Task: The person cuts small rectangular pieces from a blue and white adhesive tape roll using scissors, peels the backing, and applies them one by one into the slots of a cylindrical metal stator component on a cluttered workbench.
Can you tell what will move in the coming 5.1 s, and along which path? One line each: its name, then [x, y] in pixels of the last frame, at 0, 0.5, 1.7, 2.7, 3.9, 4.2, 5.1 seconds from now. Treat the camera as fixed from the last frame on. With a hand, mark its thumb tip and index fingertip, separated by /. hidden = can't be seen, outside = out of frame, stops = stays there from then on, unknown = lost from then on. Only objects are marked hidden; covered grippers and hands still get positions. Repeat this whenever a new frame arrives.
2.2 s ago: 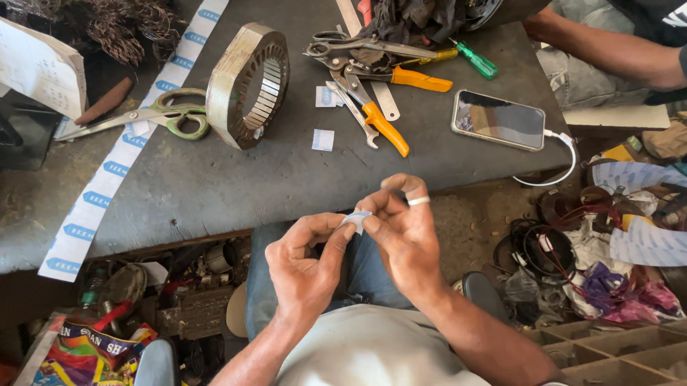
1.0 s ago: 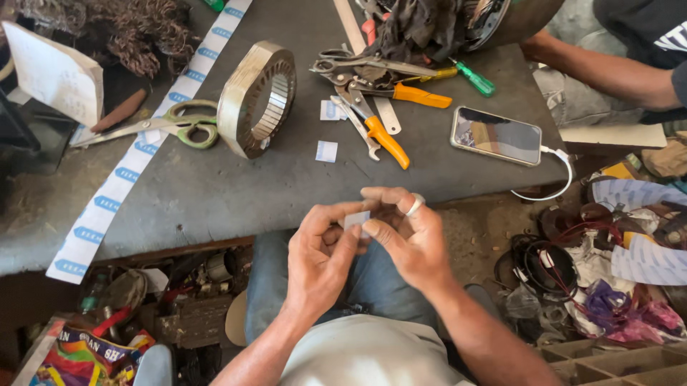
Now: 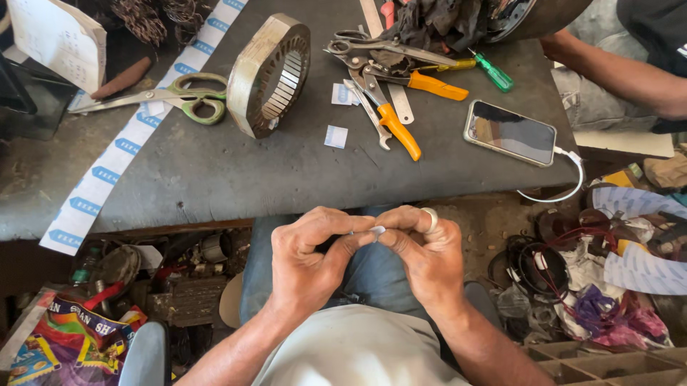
small silver wrench: [369, 113] [369, 113] [369, 113] [369, 113] [359, 101] [374, 128] [356, 157]
small white and blue paper piece: [370, 229] [370, 221] [371, 221] [351, 208] [326, 173] [324, 170] [335, 169]
left hand: [366, 234]/[367, 220] [359, 225]/[358, 208] [364, 226]/[360, 216] [351, 213]/[346, 192] [323, 188]/[328, 177] [319, 187]/[328, 170] [333, 189]/[339, 167]
right hand: [382, 234]/[381, 231] [390, 234]/[398, 195] [382, 220]/[405, 186] [365, 215]/[367, 195] [375, 115]/[375, 89] [382, 140]/[367, 107] [357, 152]/[337, 132]

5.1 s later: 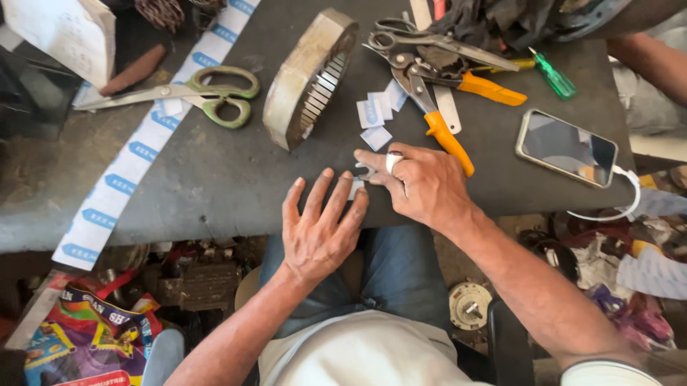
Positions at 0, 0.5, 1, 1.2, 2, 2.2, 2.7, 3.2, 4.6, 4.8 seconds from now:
small silver wrench: [380, 178] [379, 198] [406, 158] [409, 159] [377, 178] [375, 173] [373, 190] [438, 173] [368, 171] [366, 167]
small white and blue paper piece: [355, 189] [353, 187] [361, 177] [362, 181] [346, 185] [349, 188] [349, 185] hidden [334, 135] [334, 135]
small white and blue paper piece: [376, 137] [376, 137] [376, 137] [376, 137] [376, 137] [376, 137] [376, 137] [374, 143] [336, 182] [343, 182]
left hand: [352, 210]/[361, 189] [350, 223]/[351, 196] [385, 203]/[359, 177] [341, 215]/[378, 169] [371, 235]/[358, 192] [364, 230]/[360, 191] [369, 230]/[348, 194] [362, 158]/[354, 143] [366, 219]/[350, 184] [374, 221]/[352, 185]
right hand: [382, 172]/[361, 150] [372, 203]/[355, 181] [397, 156]/[400, 128] [398, 160]/[402, 134] [367, 180]/[359, 155] [371, 174]/[362, 149] [372, 186]/[350, 166] [425, 170]/[435, 141] [363, 176]/[349, 151] [360, 168]/[349, 146]

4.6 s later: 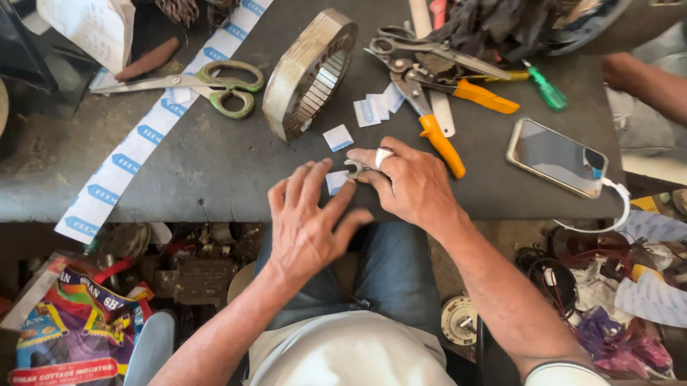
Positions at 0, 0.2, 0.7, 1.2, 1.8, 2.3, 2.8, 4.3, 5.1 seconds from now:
small silver wrench: [368, 170] [368, 172] [366, 185] [378, 132] [405, 149] [379, 173] [377, 175] [393, 112] [393, 112]
small white and blue paper piece: [337, 181] [344, 183] [344, 181] [348, 187] [346, 181] [351, 177] [357, 181] [361, 186] [391, 219]
left hand: [364, 217]/[350, 182] [371, 221]/[352, 183] [368, 223]/[339, 186] [363, 208]/[343, 191] [351, 199]/[355, 189] [368, 205]/[367, 183] [372, 222]/[365, 182] [356, 211]/[341, 189] [385, 224]/[382, 222]
right hand: [363, 176]/[351, 150] [360, 168]/[351, 146] [364, 186]/[341, 169] [372, 145]/[377, 122] [397, 162]/[398, 133] [376, 173]/[366, 149] [380, 165]/[364, 144] [377, 194]/[370, 176] [405, 233]/[407, 213]

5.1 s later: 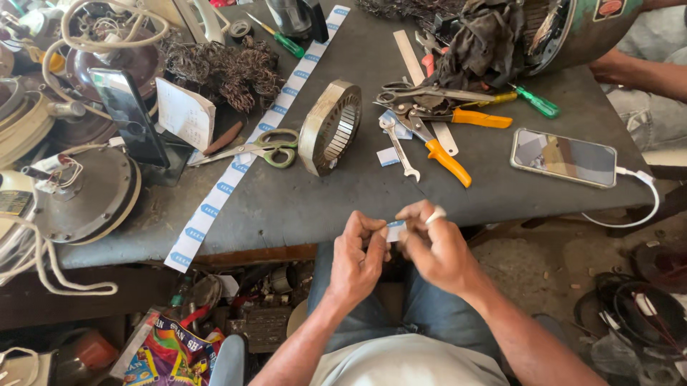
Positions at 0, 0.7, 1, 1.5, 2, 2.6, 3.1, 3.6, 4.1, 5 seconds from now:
slotted metal stator ring: [331, 128] [331, 128] [331, 128] [328, 171] [305, 185] [310, 181] [315, 180] [315, 178] [320, 176] [326, 177]
small white and blue paper piece: [396, 231] [397, 231] [404, 200] [377, 192] [320, 183] [314, 189] [324, 188] [314, 194] hidden hidden
left hand: [383, 229]/[381, 228] [383, 223]/[386, 221] [327, 127]/[305, 131] [309, 166]/[300, 167] [255, 155]/[257, 171] [257, 151]/[261, 164] [263, 148]/[266, 160] [264, 144]/[263, 154] [277, 142]/[274, 158] [277, 147]/[276, 159]
right hand: [403, 236]/[401, 219] [400, 245]/[397, 218] [403, 210]/[405, 190] [377, 199]/[379, 185] [316, 186]/[320, 178] [318, 190]/[316, 184] [318, 194]/[320, 182] [320, 192]/[322, 189] [325, 190]/[328, 186] [327, 190]/[335, 135]

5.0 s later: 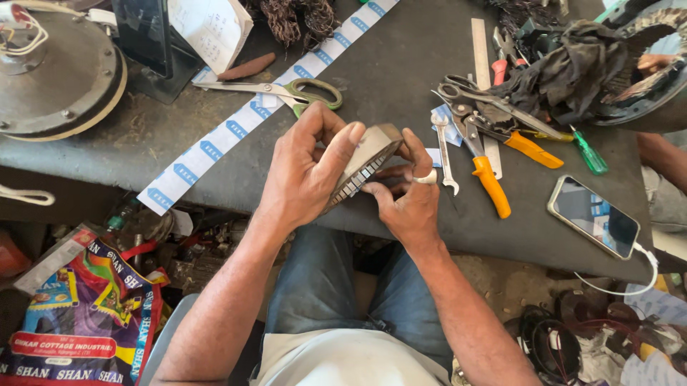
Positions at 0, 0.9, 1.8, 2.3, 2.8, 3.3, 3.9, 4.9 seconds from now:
slotted metal stator ring: [363, 164] [402, 177] [356, 162] [383, 156] [407, 156] [422, 159] [407, 158] [409, 161]
small white and blue paper piece: [434, 157] [434, 157] [434, 157] [421, 162] [433, 172] [452, 198] [426, 241] [405, 190]
left hand: [357, 131]/[344, 141] [416, 179]/[364, 116] [382, 113]/[378, 149] [430, 102]/[410, 100] [431, 120]/[417, 118] [441, 171]/[434, 149] [433, 244]/[431, 240] [458, 119]/[448, 91]
right hand: [367, 184]/[409, 130] [374, 192]/[416, 145] [365, 191]/[425, 140] [423, 180]/[431, 155] [442, 184]/[443, 168] [475, 205]/[477, 201] [451, 242]/[456, 245] [413, 206]/[422, 191]

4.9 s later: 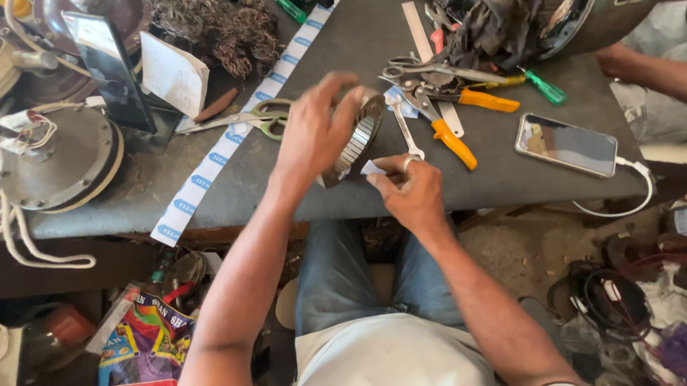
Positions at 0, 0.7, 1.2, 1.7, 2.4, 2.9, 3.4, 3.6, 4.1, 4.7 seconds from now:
slotted metal stator ring: [352, 137] [326, 151] [324, 148] [331, 148] [335, 145] [319, 149] [348, 166] [358, 158] [356, 152] [368, 156]
small white and blue paper piece: [371, 168] [347, 165] [341, 169] hidden hidden [327, 163] hidden hidden hidden hidden
left hand: [361, 86]/[348, 67] [303, 149]/[301, 125] [305, 147]/[302, 123] [311, 146]/[310, 124] [311, 144]/[309, 119] [295, 170]/[291, 144] [326, 188]/[270, 143] [335, 187]/[277, 139] [329, 179]/[282, 132] [355, 189]/[284, 138]
right hand: [372, 177]/[377, 161] [350, 165]/[353, 159] [343, 166]/[342, 159] [351, 175]/[353, 171] [354, 169]/[357, 163] [346, 203]/[361, 156] [338, 209]/[344, 180] [345, 201]/[345, 176] [348, 198]/[349, 190] [359, 182]/[370, 158]

